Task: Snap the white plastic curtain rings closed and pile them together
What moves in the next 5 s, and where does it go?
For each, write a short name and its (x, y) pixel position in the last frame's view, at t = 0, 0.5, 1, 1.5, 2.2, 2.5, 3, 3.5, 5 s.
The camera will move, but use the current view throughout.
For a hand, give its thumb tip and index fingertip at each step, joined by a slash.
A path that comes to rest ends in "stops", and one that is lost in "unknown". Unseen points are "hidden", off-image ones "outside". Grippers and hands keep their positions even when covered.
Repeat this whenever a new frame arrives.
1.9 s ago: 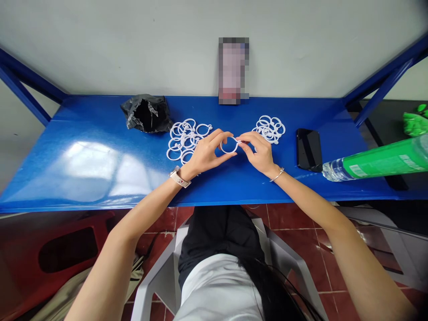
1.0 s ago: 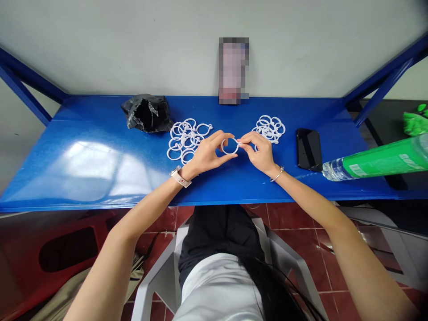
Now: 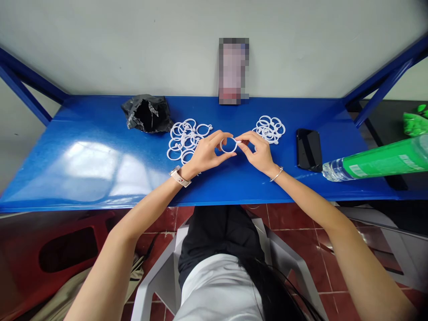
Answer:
white plastic curtain ring: (228, 144) (229, 141) (230, 143) (232, 146) (244, 133) (264, 127) (264, 128) hidden hidden
white plastic curtain ring: (203, 129) (203, 129) (203, 129) (203, 129) (203, 130) (203, 130) (211, 134) (227, 140) (229, 142)
left hand: (238, 154)/(233, 139) (235, 149)/(234, 132) (235, 151)/(234, 137) (240, 155)/(234, 139) (223, 137)/(222, 128) (210, 134)/(207, 135) (214, 137)/(214, 140) (228, 147)/(226, 149) (234, 150)/(232, 136)
right hand: (237, 143)/(234, 143) (238, 142)/(236, 142) (235, 148)/(229, 144) (232, 153)/(226, 143) (243, 137)/(243, 141) (256, 128)/(257, 135) (256, 127)/(256, 133) (235, 143)/(232, 138) (238, 142)/(237, 144)

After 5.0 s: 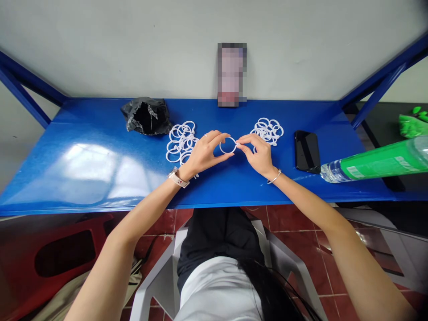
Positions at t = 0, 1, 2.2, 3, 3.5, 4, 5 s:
white plastic curtain ring: (227, 144) (227, 144) (245, 136) (267, 129) (268, 130) hidden hidden
white plastic curtain ring: hidden hidden hidden (210, 136) (214, 136) (222, 148) (229, 142)
left hand: (233, 152)/(231, 138) (233, 152)/(231, 137) (204, 135)/(201, 136) (216, 137)/(223, 131) (218, 138)/(224, 127) (230, 145)/(232, 137) (231, 140)/(230, 141)
right hand: (237, 144)/(236, 146) (237, 144)/(236, 146) (247, 133)/(244, 135) (263, 126)/(260, 127) (266, 126)/(264, 127) (234, 147)/(231, 147) (233, 145)/(234, 145)

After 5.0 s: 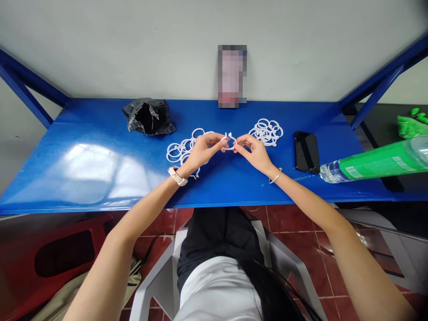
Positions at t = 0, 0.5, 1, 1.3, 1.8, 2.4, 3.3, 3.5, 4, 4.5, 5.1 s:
white plastic curtain ring: (229, 143) (226, 152) (225, 149) (226, 149) (226, 151) stops
left hand: (231, 140)/(230, 142) (234, 145)/(231, 150) (236, 154)/(234, 145) (236, 157)/(233, 143) stops

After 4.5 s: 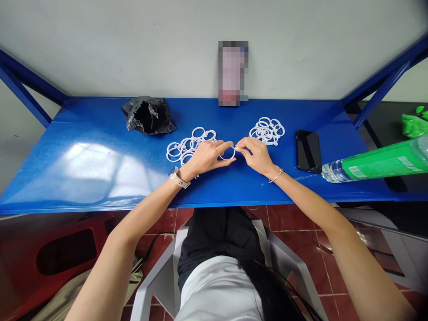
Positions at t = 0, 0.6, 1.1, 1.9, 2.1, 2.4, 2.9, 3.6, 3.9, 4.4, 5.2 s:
white plastic curtain ring: (227, 152) (226, 152) (248, 130) (271, 129) hidden hidden hidden hidden hidden hidden hidden
white plastic curtain ring: hidden hidden hidden (212, 141) (212, 141) (214, 143) (229, 152) (228, 151) (230, 147) stops
left hand: (236, 158)/(232, 147) (235, 158)/(231, 146) (220, 144)/(219, 132) (216, 141)/(220, 139) (214, 139)/(221, 137) (218, 134)/(223, 132) (228, 146)/(234, 143) (232, 142)/(231, 139) (230, 137)/(231, 136) (231, 138)/(232, 140) (230, 140)/(229, 141)
right hand: (236, 147)/(237, 152) (234, 148)/(233, 149) (253, 129)/(251, 131) (273, 127)/(269, 128) (270, 126)/(265, 128) (250, 135)/(244, 136) (233, 151)/(231, 147) (236, 150)/(228, 151) (234, 153)/(230, 153) (232, 154)/(231, 155) (235, 152)/(230, 139)

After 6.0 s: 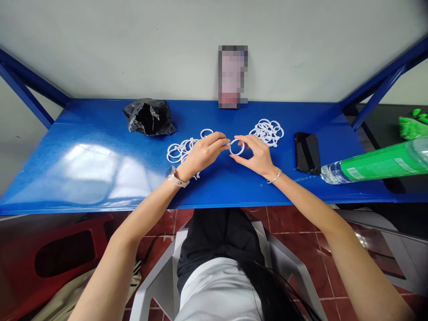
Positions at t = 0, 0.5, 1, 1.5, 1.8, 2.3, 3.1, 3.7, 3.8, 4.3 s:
white plastic curtain ring: (236, 147) (236, 149) (237, 149) (238, 143) (239, 143) (242, 140) (242, 137) (239, 139) stops
white plastic curtain ring: (207, 134) (207, 134) (207, 134) (209, 136) (210, 136) (214, 143) (224, 141) (227, 144) stops
left hand: (229, 147)/(230, 143) (228, 147)/(226, 145) (228, 146)/(222, 148) (216, 140)/(214, 137) (211, 141)/(212, 140) (209, 140)/(214, 138) (226, 145)/(227, 149) (231, 150)/(233, 139) (231, 150)/(231, 134) (233, 152)/(229, 136)
right hand: (231, 153)/(232, 139) (231, 153)/(231, 142) (230, 154)/(230, 144) (234, 148)/(233, 135) (235, 149)/(232, 134) (239, 145)/(237, 129) (241, 142)/(237, 134) (237, 145)/(235, 146) stops

